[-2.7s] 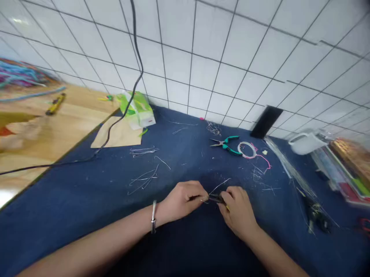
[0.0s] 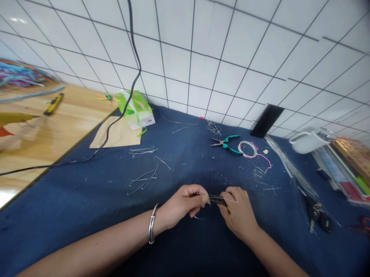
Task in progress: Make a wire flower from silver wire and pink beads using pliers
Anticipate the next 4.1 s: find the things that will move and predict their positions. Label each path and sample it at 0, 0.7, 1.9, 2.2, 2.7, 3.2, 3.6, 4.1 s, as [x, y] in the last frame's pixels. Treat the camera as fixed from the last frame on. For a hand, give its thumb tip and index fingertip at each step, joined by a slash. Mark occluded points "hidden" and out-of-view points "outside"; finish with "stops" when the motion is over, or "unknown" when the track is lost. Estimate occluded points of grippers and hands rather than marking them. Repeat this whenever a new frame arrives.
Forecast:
silver wire loop with pink beads: [203, 204] [202, 213] [200, 218] [200, 217] [204, 209] [205, 209] [205, 209] [206, 206]
yellow-handled pliers: [222, 202] [221, 205] [220, 210] [221, 210] [222, 207] stops
left hand: [208, 198]/[207, 204] [209, 204]/[207, 208] [208, 210]/[208, 211] [209, 208]/[209, 212] [210, 204]/[210, 208] stops
right hand: [221, 202]/[221, 199] [220, 203]/[220, 201] [217, 209]/[221, 211] [218, 207]/[221, 209] [221, 204]/[224, 206] [221, 205]/[224, 207] [220, 205]/[224, 209] [222, 204]/[224, 206]

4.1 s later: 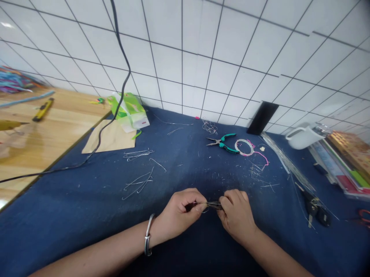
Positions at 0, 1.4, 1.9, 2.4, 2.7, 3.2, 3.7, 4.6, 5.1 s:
left hand: [204, 204]/[205, 210] [204, 204]/[207, 209] [203, 205]/[209, 206] [204, 202]/[206, 207] [204, 203]/[205, 209] [207, 211]/[205, 215] [207, 209]/[205, 213] [203, 207]/[204, 214] [202, 207]/[203, 215]

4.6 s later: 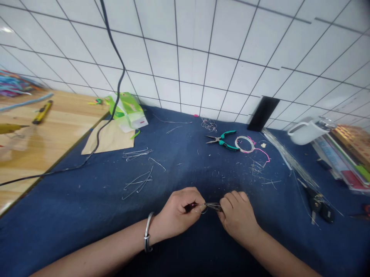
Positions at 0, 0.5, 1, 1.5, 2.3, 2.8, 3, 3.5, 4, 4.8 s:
silver wire loop with pink beads: [201, 207] [202, 207] [200, 202] [199, 207] [199, 203] [201, 208] [201, 208] [202, 209] [201, 201] [188, 187]
yellow-handled pliers: [219, 207] [219, 209] [218, 205] [217, 205] [216, 206] [216, 207] [216, 207] [217, 209] [218, 204] [224, 189]
right hand: [218, 206]/[223, 210] [217, 207]/[222, 210] [217, 205]/[221, 205] [217, 205]/[221, 206] [216, 205]/[221, 209] [215, 206]/[219, 210] [215, 206]/[219, 210] [214, 207]/[220, 211] [216, 202]/[222, 205] [197, 208]/[202, 195]

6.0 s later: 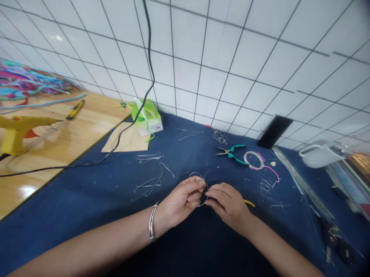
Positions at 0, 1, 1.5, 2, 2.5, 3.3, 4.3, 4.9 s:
silver wire loop with pink beads: [199, 189] [198, 186] [197, 186] [199, 180] [196, 185] [195, 183] [196, 189] [201, 194]
left hand: [204, 182]/[201, 187] [202, 182]/[200, 182] [202, 181]/[200, 182] [205, 178]/[206, 179] [202, 176]/[202, 180] [194, 169]/[200, 174] [199, 175]/[202, 180] [206, 179]/[205, 187]
right hand: [210, 202]/[206, 196] [218, 171]/[214, 166] [215, 174]/[213, 177] [220, 174]/[219, 176] [220, 175]/[217, 168] [198, 198]/[200, 191] [211, 178]/[213, 183] [209, 183]/[208, 189]

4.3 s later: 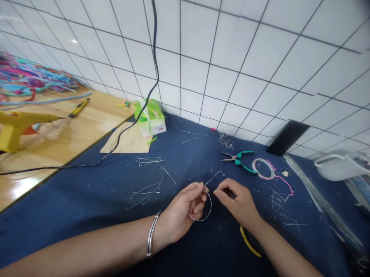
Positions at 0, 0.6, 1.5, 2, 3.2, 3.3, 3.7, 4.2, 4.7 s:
silver wire loop with pink beads: [200, 203] [205, 209] [204, 214] [204, 215] [203, 212] [203, 213] [205, 214] [205, 209] [204, 208]
left hand: [203, 185]/[207, 192] [211, 192]/[210, 201] [213, 196]/[212, 204] [212, 199]/[213, 205] [211, 195]/[211, 205] [212, 196]/[211, 206] [212, 196]/[211, 207] [211, 194]/[211, 203] [211, 193]/[210, 201]
right hand: [218, 191]/[219, 196] [215, 196]/[213, 202] [231, 187]/[226, 187] [224, 199]/[221, 203] [219, 200]/[216, 203] [218, 198]/[215, 203] [218, 195]/[212, 197] [216, 193]/[215, 198] [216, 194]/[216, 197]

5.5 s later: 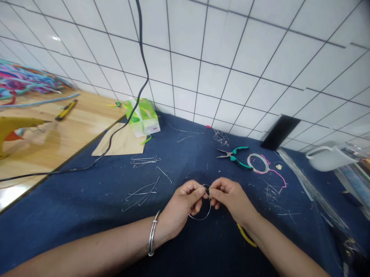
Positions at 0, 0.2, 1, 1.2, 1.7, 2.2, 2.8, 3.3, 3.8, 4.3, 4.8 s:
left hand: [205, 187]/[205, 195] [205, 187]/[205, 196] [207, 190]/[207, 198] [207, 191]/[208, 198] [207, 192]/[208, 199] [207, 191]/[208, 198] [206, 188]/[207, 196] [204, 186]/[203, 193] [206, 185]/[204, 193] [207, 190]/[205, 195] [209, 194]/[206, 196]

